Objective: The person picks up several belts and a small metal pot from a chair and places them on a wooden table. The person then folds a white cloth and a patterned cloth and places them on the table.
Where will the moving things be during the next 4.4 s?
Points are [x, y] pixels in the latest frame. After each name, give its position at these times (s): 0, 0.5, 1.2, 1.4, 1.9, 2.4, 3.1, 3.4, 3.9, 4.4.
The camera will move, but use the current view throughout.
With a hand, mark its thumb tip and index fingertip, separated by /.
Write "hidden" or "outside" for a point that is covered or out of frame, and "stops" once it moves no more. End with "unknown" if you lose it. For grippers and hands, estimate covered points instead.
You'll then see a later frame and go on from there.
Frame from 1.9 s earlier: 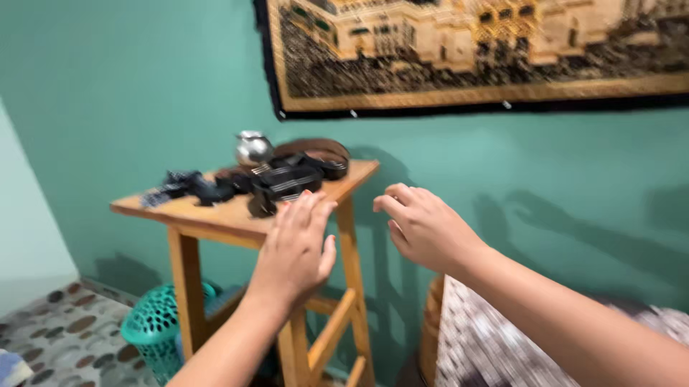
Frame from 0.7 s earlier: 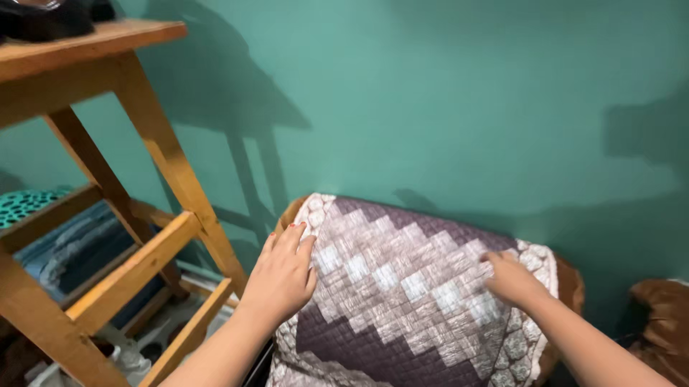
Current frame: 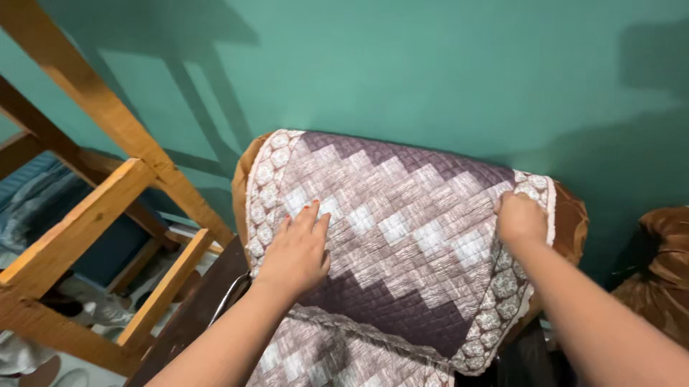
purple and white patterned quilted cloth: [393, 242] [356, 234] [318, 263] [317, 279] [261, 330] outside outside outside outside outside
left hand: [325, 253]/[323, 212] [292, 261]/[292, 218] [325, 254]/[338, 239] [320, 260]/[321, 260] [171, 376]/[173, 366] outside unknown
right hand: [503, 208]/[503, 208] [395, 241]/[398, 247] [342, 270]/[349, 273] [336, 280]/[346, 284] [233, 373]/[235, 334] unknown

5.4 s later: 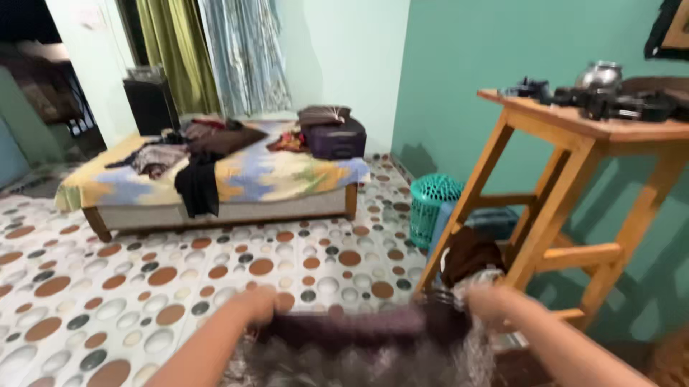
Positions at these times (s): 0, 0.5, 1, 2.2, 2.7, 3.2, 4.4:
purple and white patterned quilted cloth: [361, 349] [346, 353] [349, 292] [322, 173] [282, 131] [275, 111] [298, 100]
left hand: [263, 310]/[271, 310] [244, 308]/[248, 311] [287, 239]/[297, 231] [285, 161]/[279, 140] [261, 115]/[259, 95] [262, 97]/[261, 82] [278, 90]/[280, 77]
right hand: [476, 300]/[458, 290] [461, 309]/[456, 305] [418, 235]/[414, 224] [380, 136]/[381, 132] [325, 110]/[325, 104] [303, 105]/[300, 98] [325, 94]/[330, 85]

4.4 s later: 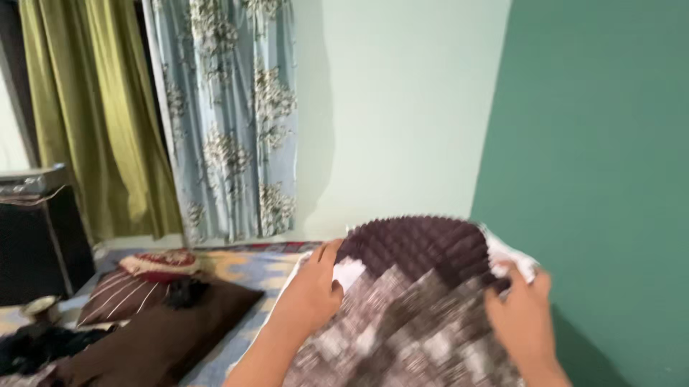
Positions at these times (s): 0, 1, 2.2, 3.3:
purple and white patterned quilted cloth: [407, 317] [410, 296] [417, 330] [429, 347]
left hand: [336, 282]/[339, 236] [372, 267]/[382, 244] [366, 301]/[370, 281] [377, 361]/[356, 304]
right hand: [490, 289]/[501, 257] [447, 274]/[460, 255] [457, 329]/[445, 307] [460, 318]/[475, 269]

